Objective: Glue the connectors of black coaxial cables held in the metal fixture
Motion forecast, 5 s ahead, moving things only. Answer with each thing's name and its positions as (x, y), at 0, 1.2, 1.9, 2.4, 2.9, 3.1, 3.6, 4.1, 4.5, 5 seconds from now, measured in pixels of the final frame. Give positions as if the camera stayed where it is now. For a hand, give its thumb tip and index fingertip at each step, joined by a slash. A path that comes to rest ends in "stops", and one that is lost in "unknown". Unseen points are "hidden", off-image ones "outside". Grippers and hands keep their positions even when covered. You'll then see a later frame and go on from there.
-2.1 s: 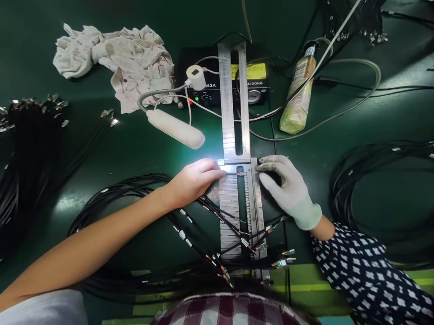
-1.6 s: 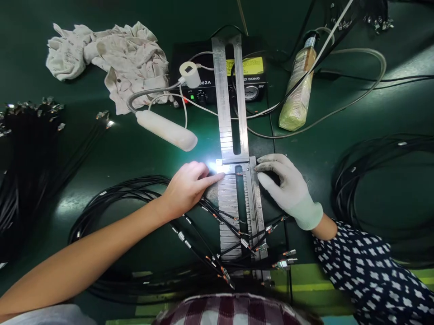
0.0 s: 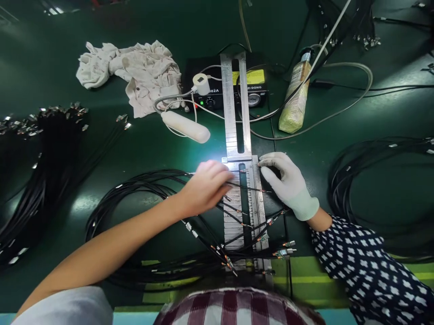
looped bundle of black coaxial cables: (119, 191) (124, 186) (122, 190) (112, 197) (123, 192) (126, 189) (132, 186) (135, 186) (120, 196) (125, 192)
left hand: (227, 185)/(230, 180) (220, 176)/(228, 177) (213, 182)/(228, 176) (206, 186)/(209, 187) (233, 178)/(230, 187) (232, 178)/(231, 187) (233, 182)/(237, 186) (222, 185)/(236, 181) (218, 197)/(226, 190) (216, 188)/(228, 187)
right hand: (264, 168)/(259, 168) (263, 169)/(259, 169) (262, 169)/(258, 170) (264, 173)/(260, 173) (264, 173)/(260, 173) (263, 173)/(260, 173) (263, 173)/(259, 174) (263, 174)/(259, 175) (268, 180)/(262, 180) (266, 179)/(262, 179)

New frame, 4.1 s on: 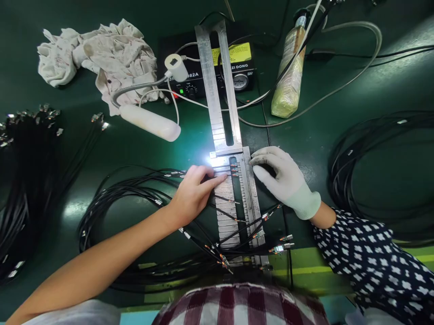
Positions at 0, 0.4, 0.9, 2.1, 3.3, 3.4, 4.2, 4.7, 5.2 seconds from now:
looped bundle of black coaxial cables: (110, 193) (93, 207) (99, 200) (99, 205) (105, 197) (109, 193) (75, 222) (82, 217) (90, 210)
left hand: (213, 182)/(228, 176) (209, 194)/(218, 186) (206, 185)/(219, 183) (224, 194)/(235, 184) (206, 193)/(221, 186) (204, 195)/(220, 187) (187, 205)/(191, 203) (204, 208)/(205, 209) (211, 194)/(218, 191)
right hand: (256, 166)/(252, 168) (261, 173)/(256, 173) (260, 172)/(256, 172) (261, 173)/(255, 174) (261, 186)/(243, 183) (260, 187)/(242, 184) (261, 185)/(245, 181) (260, 182)/(249, 180) (260, 182)/(249, 179)

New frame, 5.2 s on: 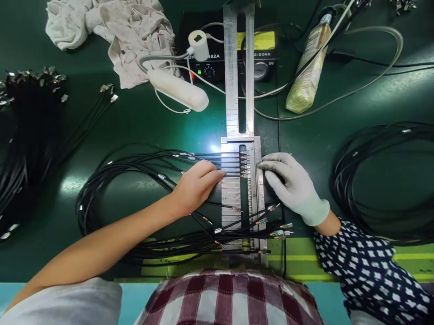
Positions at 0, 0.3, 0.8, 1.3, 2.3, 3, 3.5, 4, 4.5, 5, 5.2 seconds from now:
looped bundle of black coaxial cables: (103, 175) (110, 172) (106, 175) (105, 175) (119, 170) (123, 167) (88, 191) (95, 184) (106, 177) (109, 175) (114, 172)
left hand: (219, 178)/(225, 176) (218, 181)/(231, 177) (215, 190)/(229, 183) (218, 183)/(223, 183) (222, 189)/(232, 187) (213, 189)/(229, 183) (196, 227)/(200, 223) (210, 199)/(216, 196) (214, 191)/(228, 187) (220, 192)/(232, 187) (219, 194)/(232, 188)
right hand: (268, 171)/(258, 168) (267, 171)/(258, 168) (269, 176)/(259, 172) (270, 177)/(260, 174) (269, 177)/(259, 174) (270, 176)/(259, 175) (258, 242)/(245, 230) (274, 191)/(265, 192) (271, 189)/(264, 191) (269, 191)/(259, 187) (269, 192)/(253, 187)

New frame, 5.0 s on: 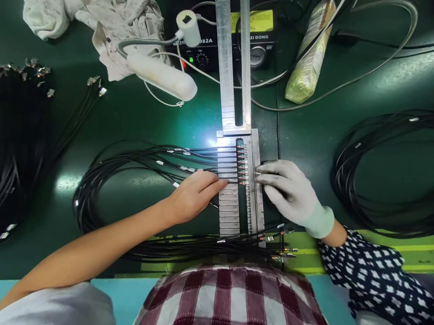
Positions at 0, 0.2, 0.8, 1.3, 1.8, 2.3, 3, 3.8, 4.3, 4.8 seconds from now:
looped bundle of black coaxial cables: (97, 173) (102, 169) (87, 183) (91, 181) (97, 177) (98, 175) (51, 220) (38, 206) (34, 208) (34, 208)
left hand: (217, 188)/(229, 183) (215, 190)/(229, 184) (192, 196)/(195, 194) (214, 197)/(227, 192) (218, 191)/(232, 187) (212, 195)/(227, 187) (190, 238)/(189, 234) (195, 211)/(198, 198) (212, 210)/(209, 211) (213, 204)/(224, 200)
right hand: (267, 186)/(257, 182) (267, 187)/(251, 183) (267, 187)/(251, 183) (266, 187)/(251, 183) (266, 186)/(252, 182) (266, 192)/(245, 187) (272, 185)/(254, 181) (266, 185)/(254, 179) (248, 199)/(249, 201) (260, 192)/(257, 181)

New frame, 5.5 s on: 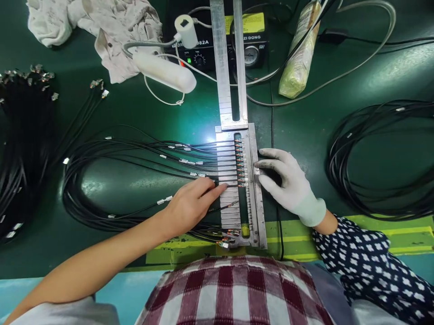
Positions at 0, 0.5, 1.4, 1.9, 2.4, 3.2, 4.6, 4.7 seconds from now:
looped bundle of black coaxial cables: (73, 176) (75, 176) (64, 187) (47, 199) (18, 203) (53, 187) (46, 199) (52, 194)
left hand: (211, 193)/(226, 187) (207, 195)/(225, 184) (186, 224)/(193, 219) (182, 209)/(186, 201) (215, 199)/(222, 195) (216, 196)/(228, 191) (213, 202)/(229, 198) (212, 201)/(229, 197)
right hand: (260, 174)/(255, 166) (263, 183)/(247, 183) (263, 183)/(252, 181) (262, 183)/(251, 181) (264, 188)/(253, 186) stops

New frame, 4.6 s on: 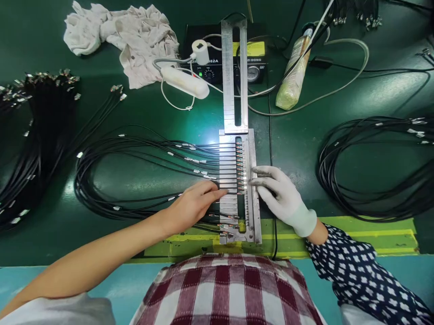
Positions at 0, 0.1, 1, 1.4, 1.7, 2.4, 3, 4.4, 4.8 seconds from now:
looped bundle of black coaxial cables: (83, 173) (88, 170) (97, 167) (67, 189) (62, 194) (64, 191) (69, 189) (75, 183) (84, 178)
left hand: (213, 197)/(229, 194) (213, 196)/(228, 193) (210, 200)/(226, 193) (200, 204)/(203, 199) (193, 204)/(194, 199) (156, 213)/(161, 214) (151, 208)/(154, 212) (217, 200)/(229, 198) (218, 200)/(232, 198)
right hand: (260, 185)/(250, 185) (260, 185)/(250, 184) (260, 183)/(251, 183) (260, 185)/(252, 185) (260, 186)/(251, 187) (258, 193)/(251, 190) stops

